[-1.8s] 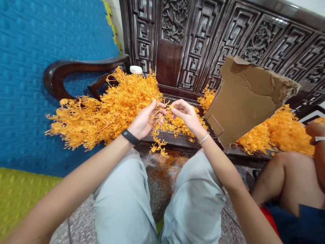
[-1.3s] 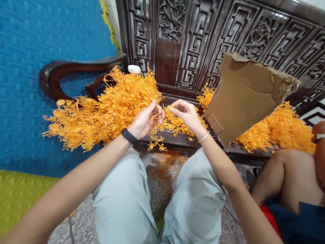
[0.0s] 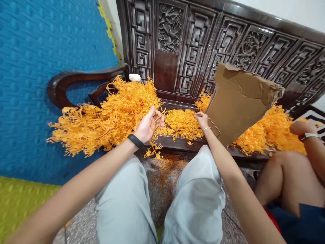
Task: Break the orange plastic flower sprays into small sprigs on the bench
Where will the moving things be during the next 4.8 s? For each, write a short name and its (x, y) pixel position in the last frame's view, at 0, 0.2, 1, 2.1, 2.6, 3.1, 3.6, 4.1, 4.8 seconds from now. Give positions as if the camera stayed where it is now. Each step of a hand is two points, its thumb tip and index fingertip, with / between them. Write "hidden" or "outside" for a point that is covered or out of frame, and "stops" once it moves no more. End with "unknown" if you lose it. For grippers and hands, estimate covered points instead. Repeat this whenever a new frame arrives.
orange plastic flower spray: (155, 136) (157, 136) (159, 132) (160, 139) (171, 135) (173, 131) (160, 137) (161, 135) (162, 132)
left hand: (155, 104)/(159, 117) (153, 104)/(159, 116) (148, 98)/(158, 112) (159, 108)/(163, 118) (162, 109)/(166, 115) (161, 109)/(165, 114) (152, 111)/(155, 118) (150, 107)/(152, 115) (150, 107)/(151, 113)
right hand: (195, 115)/(196, 115) (194, 119)/(195, 118) (165, 130)/(167, 125) (177, 114)/(181, 112) (179, 108)/(182, 106) (178, 109)/(173, 104) (194, 114)/(194, 113) (190, 115)/(189, 114) (168, 126)/(164, 125)

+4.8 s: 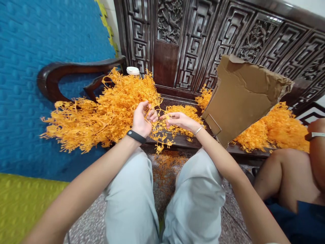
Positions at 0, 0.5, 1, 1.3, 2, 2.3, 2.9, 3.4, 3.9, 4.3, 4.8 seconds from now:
orange plastic flower spray: (161, 129) (161, 129) (163, 132) (170, 131) (170, 139) (172, 133) (167, 131) (162, 119) (157, 120) stops
left hand: (148, 102)/(149, 109) (148, 102)/(149, 109) (157, 109)/(155, 113) (160, 108)/(159, 112) (164, 107)/(161, 114) (161, 103)/(158, 113) (154, 100)/(153, 110) (149, 99)/(149, 107) (141, 96)/(145, 104) (138, 98)/(141, 107) (144, 100)/(145, 107)
right hand: (167, 122)/(163, 121) (169, 112)/(170, 112) (171, 110)/(172, 110) (170, 107)/(171, 107) (193, 110)/(195, 108) unknown

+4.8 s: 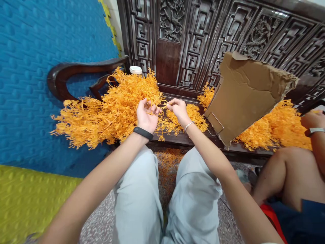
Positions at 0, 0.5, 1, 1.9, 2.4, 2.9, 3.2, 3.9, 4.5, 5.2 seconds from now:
orange plastic flower spray: (160, 118) (155, 121) (159, 121) (157, 118) (160, 114) (162, 112) (163, 112) (159, 117) (160, 121) (157, 123)
left hand: (147, 98)/(148, 104) (139, 99)/(142, 105) (150, 96)/(164, 96) (126, 96)/(149, 94) (136, 96)/(153, 100) (143, 97)/(155, 102) (144, 101)/(155, 104) (135, 101)/(145, 105) (133, 100)/(144, 104) (124, 90)/(133, 114)
right hand: (168, 106)/(168, 106) (194, 103)/(195, 103) (195, 109)/(197, 105) (155, 123)/(161, 122) (169, 104)/(174, 108) (171, 101)/(175, 104) (172, 98)/(176, 101) unknown

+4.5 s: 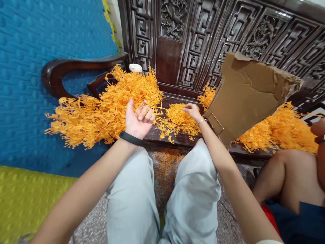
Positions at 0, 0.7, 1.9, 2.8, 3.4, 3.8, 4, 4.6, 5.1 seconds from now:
orange plastic flower spray: (159, 122) (156, 124) (151, 142) (161, 130) (167, 122) (170, 120) (170, 117) (171, 142) (142, 127)
left hand: (133, 99)/(144, 104) (123, 89)/(132, 114) (163, 147)/(147, 160) (178, 136)/(163, 147) (182, 118)/(169, 134) (183, 113)/(170, 130) (181, 109)/(170, 129) (187, 130)/(172, 145) (128, 97)/(132, 107)
right hand: (183, 110)/(183, 110) (170, 99)/(155, 118) (164, 131)/(161, 131) (163, 111)/(164, 111) (166, 105)/(167, 104) (168, 107)/(169, 105) (171, 101)/(174, 102) (192, 106)/(193, 106) (179, 108)/(180, 109)

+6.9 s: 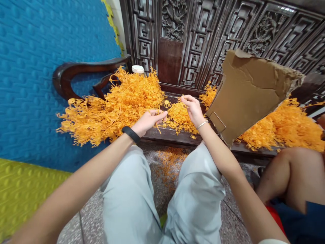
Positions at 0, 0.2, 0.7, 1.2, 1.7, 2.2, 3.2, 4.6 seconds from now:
orange plastic flower spray: (164, 114) (166, 111) (168, 106) (165, 111) (159, 116) (157, 125) (169, 116) (168, 125)
left hand: (171, 113)/(166, 122) (173, 111)/(166, 119) (175, 112)/(168, 120) (172, 112)/(163, 125) (167, 125)/(161, 129) (157, 133)/(155, 134) (168, 119)/(166, 121) (166, 131)/(171, 129)
right hand: (180, 98)/(182, 100) (182, 98)/(183, 99) (203, 102)/(202, 103) (197, 114)/(198, 114) (182, 99)/(179, 105) (166, 117)/(169, 116) (180, 103)/(180, 102) (173, 117)/(168, 117)

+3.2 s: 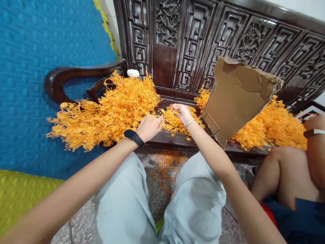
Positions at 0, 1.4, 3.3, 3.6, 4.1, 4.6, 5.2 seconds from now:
orange plastic flower spray: (164, 119) (162, 128) (159, 124) (160, 122) (159, 119) (160, 120) (154, 123)
left hand: (163, 122)/(161, 124) (161, 134)/(165, 131) (161, 126)/(159, 128) (161, 123)/(159, 126) (158, 120)/(157, 123) (159, 121)/(158, 123) (153, 124)/(153, 129)
right hand: (174, 106)/(174, 105) (167, 119)/(162, 120) unknown

